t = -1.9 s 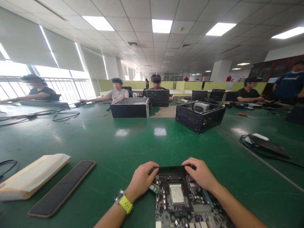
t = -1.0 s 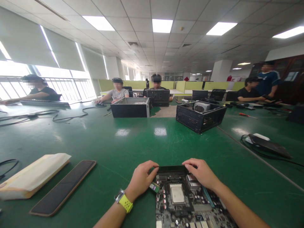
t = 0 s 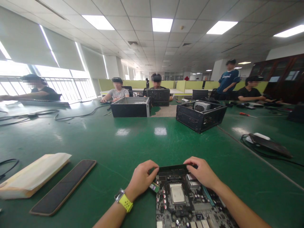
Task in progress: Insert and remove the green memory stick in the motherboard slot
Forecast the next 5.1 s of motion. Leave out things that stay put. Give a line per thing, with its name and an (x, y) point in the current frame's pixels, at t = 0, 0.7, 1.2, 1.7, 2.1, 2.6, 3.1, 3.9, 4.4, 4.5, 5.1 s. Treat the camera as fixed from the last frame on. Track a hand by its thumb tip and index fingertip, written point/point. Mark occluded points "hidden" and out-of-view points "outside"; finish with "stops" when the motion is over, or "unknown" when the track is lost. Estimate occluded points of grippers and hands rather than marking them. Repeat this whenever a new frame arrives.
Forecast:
black motherboard: (190, 202) (190, 202) (190, 202) (190, 202) (190, 202) (191, 191) (218, 149) (188, 200) stops
left hand: (158, 168)/(160, 171) (158, 171)/(160, 172) (157, 171)/(159, 171) (159, 172)/(160, 169) (156, 163)/(156, 164) (154, 162)/(154, 164) (154, 162)/(155, 164) (161, 178)/(163, 170) (160, 178)/(164, 172) (160, 178)/(163, 172) (160, 178)/(159, 175)
right hand: (189, 166)/(184, 167) (189, 167)/(183, 166) (188, 167)/(183, 167) (186, 165)/(183, 162) (164, 211)/(167, 205) (158, 220)/(165, 213) (203, 160)/(203, 161) (186, 166)/(182, 167) (187, 166)/(182, 165) stops

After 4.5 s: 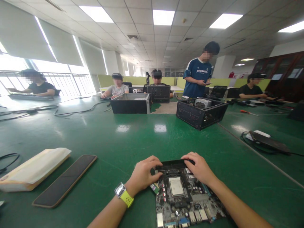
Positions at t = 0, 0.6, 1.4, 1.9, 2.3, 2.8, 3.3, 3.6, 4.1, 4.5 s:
black motherboard: (188, 194) (188, 194) (188, 194) (188, 194) (188, 194) (188, 194) (188, 194) (188, 191) (211, 142) (200, 175)
left hand: (160, 174)/(163, 168) (160, 174)/(159, 171) (155, 167)/(161, 159) (156, 166)/(159, 159) (157, 165)/(159, 159) (157, 167)/(160, 159) (159, 167)/(160, 158) (156, 163)/(157, 157) (157, 163)/(158, 157) (159, 164)/(159, 162)
right hand: (187, 161)/(181, 161) (186, 162)/(181, 160) (187, 161)/(181, 161) (186, 161)/(181, 161) (187, 161)/(181, 161) (185, 163)/(181, 160) (173, 184)/(173, 180) outside/(160, 218) (205, 154)/(203, 154) (186, 203)/(176, 194)

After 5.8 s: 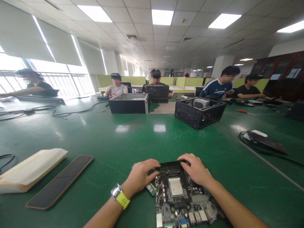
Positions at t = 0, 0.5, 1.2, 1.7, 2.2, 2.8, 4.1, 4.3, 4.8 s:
black motherboard: (187, 195) (187, 195) (187, 195) (197, 176) (213, 150) (183, 189) stops
left hand: (158, 173)/(161, 168) (157, 172)/(160, 169) (157, 169)/(160, 167) (152, 161)/(153, 161) (152, 162)/(154, 162) (156, 172)/(158, 170) (155, 168)/(160, 165) stops
right hand: (182, 163)/(177, 162) (182, 163)/(178, 162) (177, 167)/(176, 166) (166, 194)/(169, 193) (192, 158)/(195, 161) (185, 161)/(181, 155) (186, 158)/(181, 157) stops

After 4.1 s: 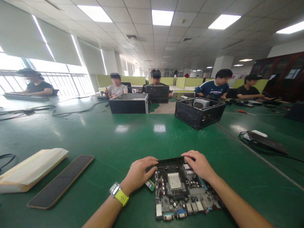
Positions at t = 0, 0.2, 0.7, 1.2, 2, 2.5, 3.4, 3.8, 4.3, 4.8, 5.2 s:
black motherboard: (185, 189) (185, 189) (185, 189) (185, 189) (210, 143) (180, 192) stops
green memory stick: (170, 161) (170, 161) (170, 161) (170, 162) (170, 162) (170, 162) (168, 163) (168, 163) (168, 163) (167, 164) (167, 167)
left hand: (155, 168)/(160, 165) (156, 168)/(160, 165) (156, 167)/(161, 164) (152, 162)/(155, 159) (149, 159)/(152, 157) (154, 165)/(158, 164) (155, 168)/(158, 167) (155, 166)/(158, 165) (155, 167)/(157, 166) (155, 170)/(157, 169) (154, 173)/(155, 173)
right hand: (186, 158)/(181, 157) (186, 158)/(182, 157) (186, 158)/(182, 157) (184, 158)/(181, 156) (199, 153)/(198, 154) (174, 185)/(168, 176) (183, 160)/(178, 160) (182, 162)/(177, 159) (182, 161)/(178, 160) (181, 162)/(177, 161) (180, 164)/(176, 163)

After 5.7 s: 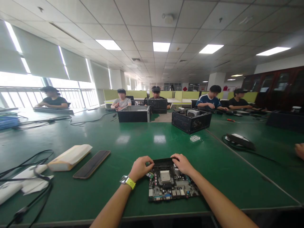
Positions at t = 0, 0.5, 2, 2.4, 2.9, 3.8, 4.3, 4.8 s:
black motherboard: (171, 181) (171, 181) (171, 181) (171, 181) (171, 181) (171, 181) (171, 181) (175, 171)
green memory stick: (163, 161) (164, 162) (162, 156) stops
left hand: (153, 164)/(154, 165) (152, 165)/(154, 165) (153, 155)/(154, 154) (154, 154)/(154, 155) (154, 153)/(155, 155) (154, 154)/(154, 156) (155, 155)/(155, 156) (151, 150)/(151, 152)
right hand: (174, 160)/(170, 159) (175, 159)/(171, 158) (173, 153)/(170, 153) (173, 154)/(171, 152) (174, 153)/(172, 154) (174, 153)/(172, 154) (173, 154)/(172, 154) (150, 178)/(156, 176)

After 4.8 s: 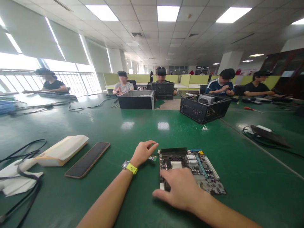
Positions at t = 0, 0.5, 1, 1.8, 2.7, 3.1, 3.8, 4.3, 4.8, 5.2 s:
black motherboard: (189, 172) (213, 144) (187, 173) stops
left hand: (158, 145)/(157, 147) (158, 147)/(157, 150) (165, 156)/(164, 141) (162, 150)/(164, 151) (162, 150)/(164, 150) (162, 150)/(164, 150) (162, 150)/(164, 151) (162, 150)/(164, 149) (161, 150)/(163, 151) (161, 150)/(162, 151)
right hand: (159, 186)/(165, 180) (194, 148)/(195, 149) (181, 151)/(177, 150) (184, 149)/(182, 149) (184, 149)/(182, 150) (185, 149)/(182, 150) (185, 149)/(182, 150) (184, 145)/(183, 148) (177, 151)/(178, 154) (185, 149)/(183, 150)

